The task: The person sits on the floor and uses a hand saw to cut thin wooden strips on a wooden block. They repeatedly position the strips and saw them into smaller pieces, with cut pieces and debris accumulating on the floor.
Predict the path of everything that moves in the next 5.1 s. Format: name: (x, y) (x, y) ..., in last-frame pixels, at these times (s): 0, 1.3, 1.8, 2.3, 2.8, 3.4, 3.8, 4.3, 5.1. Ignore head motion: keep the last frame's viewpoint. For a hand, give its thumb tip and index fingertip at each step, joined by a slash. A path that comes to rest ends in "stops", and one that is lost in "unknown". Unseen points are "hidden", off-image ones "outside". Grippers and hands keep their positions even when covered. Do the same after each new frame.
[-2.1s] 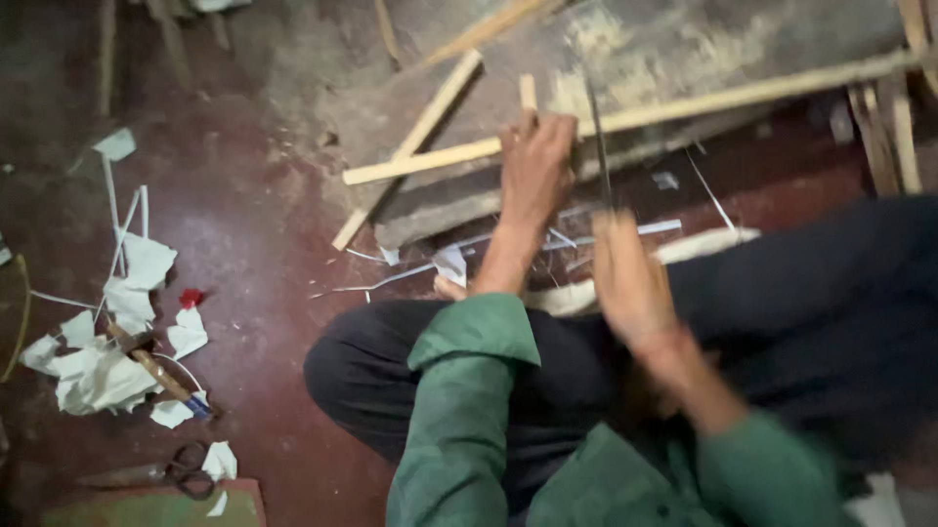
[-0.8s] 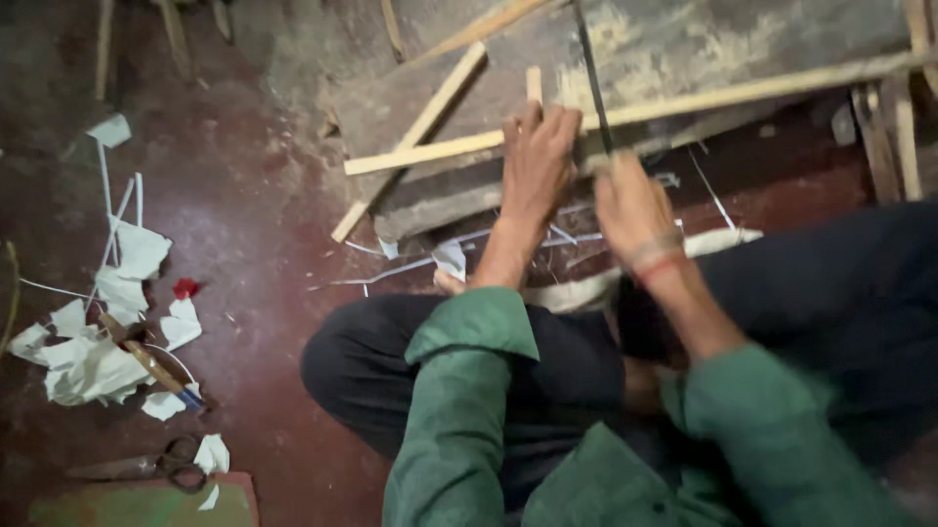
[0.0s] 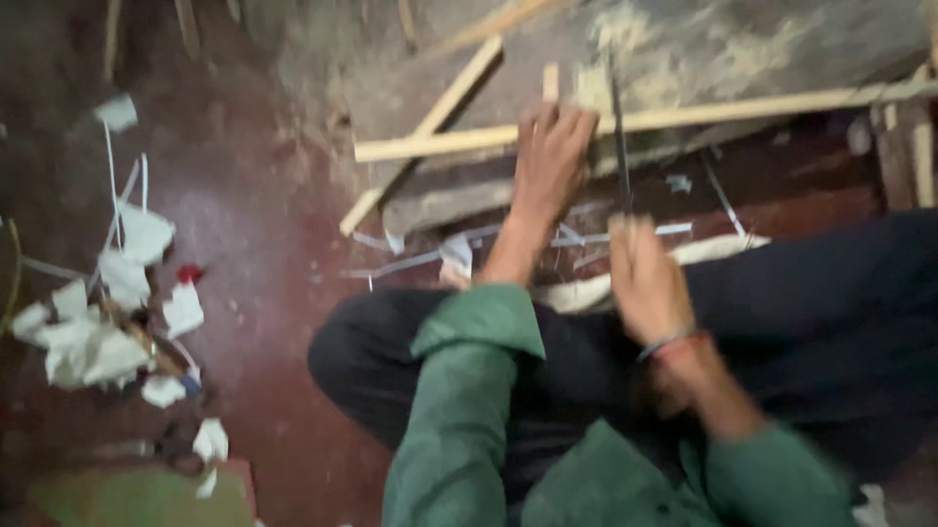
hand saw with thin dark blade: (624, 179) (611, 176) (599, 180) (591, 174) (593, 158) (590, 158) (588, 121) (595, 159) (600, 173)
long thin wooden strip: (651, 119) (631, 103) (620, 105) (613, 96) (618, 97) (616, 115) (616, 103) stops
left hand: (568, 140)/(583, 111) (556, 139)/(572, 111) (544, 148)/(555, 127) (542, 147)/(552, 122) (538, 139)/(554, 113) (541, 141)/(553, 112) (543, 147)/(551, 130) (544, 141)/(553, 114) (545, 147)/(555, 125)
right hand: (613, 218)/(618, 207) (612, 241)/(632, 237) (613, 250)/(619, 241) (605, 245)/(617, 245) (600, 200)/(601, 188) (591, 199)/(600, 181) (590, 187)/(597, 185) (592, 199)/(599, 184) (602, 223)/(612, 221)

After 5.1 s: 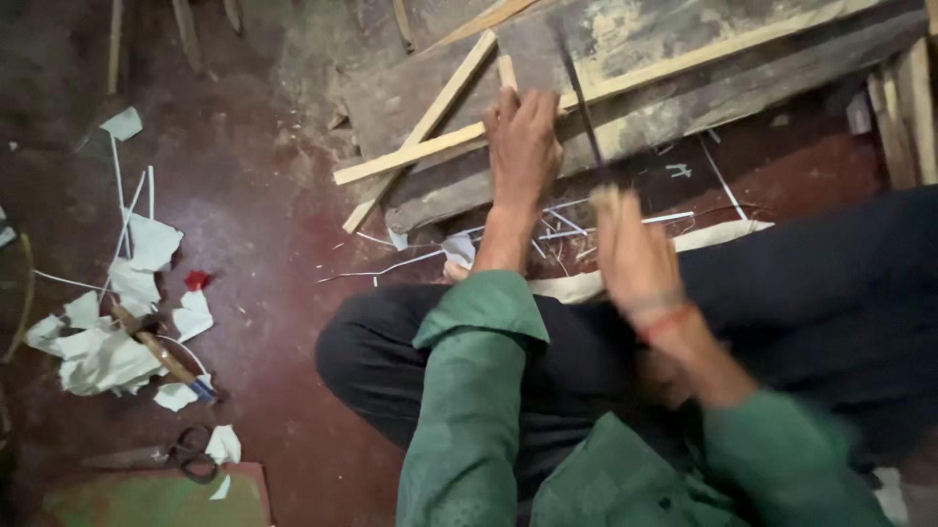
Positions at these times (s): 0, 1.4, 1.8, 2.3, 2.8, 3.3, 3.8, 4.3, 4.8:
hand saw with thin dark blade: (596, 154) (571, 87) (580, 109) (587, 119) (597, 169) (578, 101) (578, 110) (596, 145) (589, 127)
long thin wooden strip: (616, 85) (593, 81) (597, 80) (616, 102) (618, 95) (595, 66) (601, 89) (611, 73) (604, 79)
left hand: (541, 129)/(551, 106) (555, 135)/(557, 102) (550, 119)/(557, 101) (545, 132)/(555, 109) (537, 107)/(546, 83) (554, 125)/(558, 102) (544, 123)/(553, 95) (523, 103)/(537, 70) (542, 113)/(550, 85)
right hand: (599, 204)/(609, 202) (585, 165)/(587, 156) (589, 164)/(592, 153) (582, 175)/(592, 176) (588, 186)/(583, 152) (582, 155)/(589, 146) (583, 177)/(588, 167) (589, 190)/(592, 183) (589, 165)/(597, 162)

